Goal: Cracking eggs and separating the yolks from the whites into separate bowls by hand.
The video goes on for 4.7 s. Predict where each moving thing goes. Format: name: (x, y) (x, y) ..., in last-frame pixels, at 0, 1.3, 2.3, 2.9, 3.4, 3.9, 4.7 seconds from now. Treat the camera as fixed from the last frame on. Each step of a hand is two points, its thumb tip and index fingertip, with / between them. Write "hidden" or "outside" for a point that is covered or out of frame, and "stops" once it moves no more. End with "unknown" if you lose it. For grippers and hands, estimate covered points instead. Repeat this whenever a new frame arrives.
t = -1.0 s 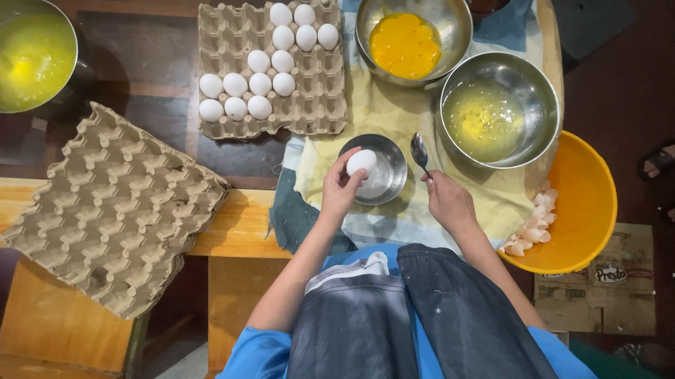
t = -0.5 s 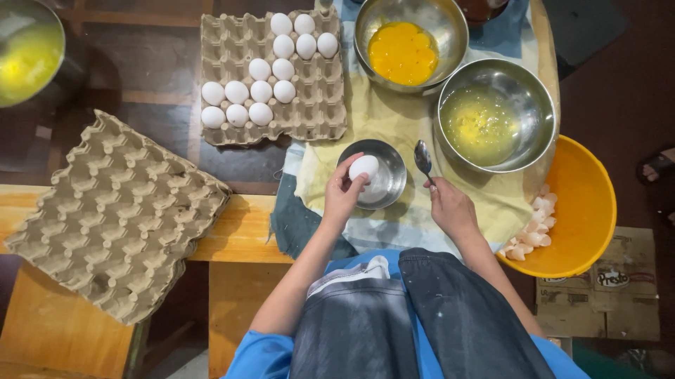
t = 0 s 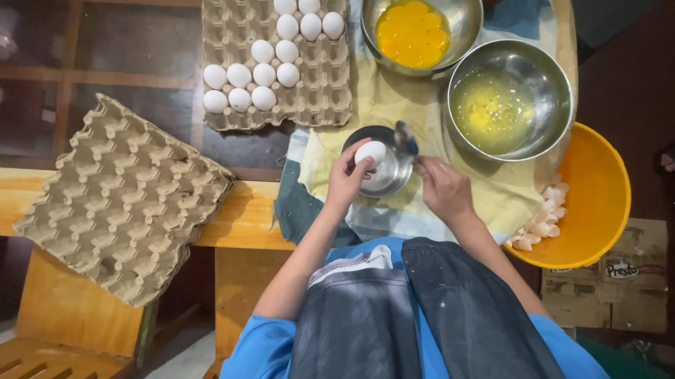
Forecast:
metal spoon: (411, 151) (437, 126) (433, 164) (418, 154) stops
left hand: (369, 158)/(367, 137) (370, 157)/(369, 139) (372, 160)/(374, 140) (373, 169)/(375, 146) (376, 166)/(377, 142) (378, 169)/(379, 146) (375, 165)/(383, 144)
right hand: (421, 168)/(415, 162) (429, 157)/(423, 155) (433, 177)/(436, 168) (381, 171)/(372, 155) (380, 169)/(371, 152) (383, 171)/(372, 151) (387, 166)/(378, 150)

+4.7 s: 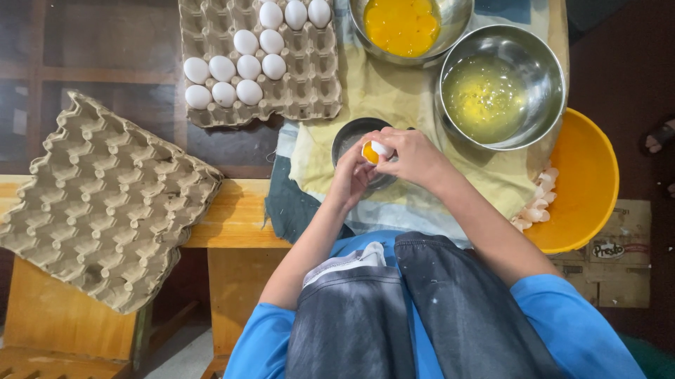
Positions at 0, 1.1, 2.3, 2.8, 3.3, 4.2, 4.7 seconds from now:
empty white eggshell half: hidden (393, 140) (392, 125) (399, 129) (384, 142) (619, 111) hidden
left hand: (367, 157)/(375, 134) (371, 144)/(388, 144) (370, 143)/(390, 150) (363, 138)/(389, 149) (366, 135)/(387, 152) (365, 132)/(388, 142) (366, 130)/(389, 138)
right hand: (381, 158)/(371, 141) (395, 152)/(384, 134) (401, 133)/(391, 113) (408, 139)/(400, 115) (391, 154)/(375, 134) (626, 116)/(634, 95) (603, 146)/(608, 131)

